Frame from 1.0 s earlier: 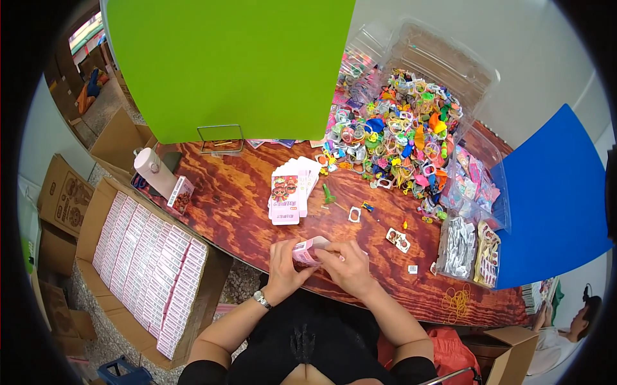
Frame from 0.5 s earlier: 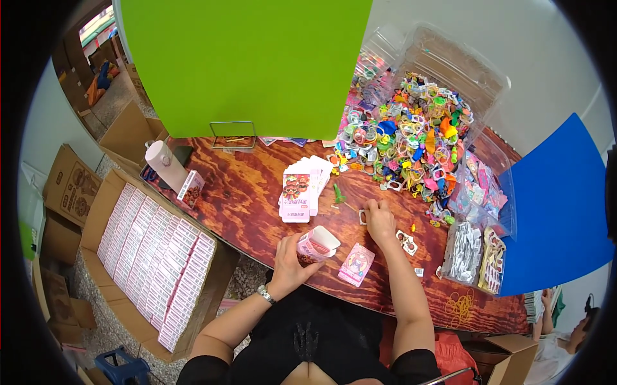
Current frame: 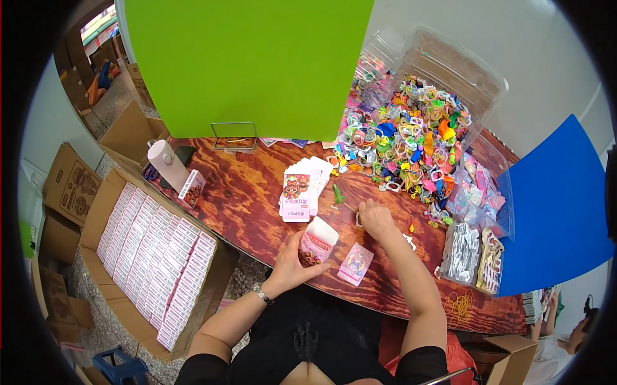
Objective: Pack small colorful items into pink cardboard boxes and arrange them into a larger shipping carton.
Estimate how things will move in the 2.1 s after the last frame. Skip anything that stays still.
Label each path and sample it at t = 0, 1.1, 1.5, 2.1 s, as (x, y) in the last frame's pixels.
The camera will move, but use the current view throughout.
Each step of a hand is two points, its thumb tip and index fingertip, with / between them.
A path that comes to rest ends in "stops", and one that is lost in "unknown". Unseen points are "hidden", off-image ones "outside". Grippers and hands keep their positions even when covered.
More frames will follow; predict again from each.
open pink cardboard box: (316, 244) (328, 245) stops
left hand: (325, 265)/(309, 233) (330, 263)/(322, 227) stops
right hand: (363, 212)/(366, 209) (431, 248)/(436, 241) (452, 260)/(458, 256) (458, 258)/(459, 261)

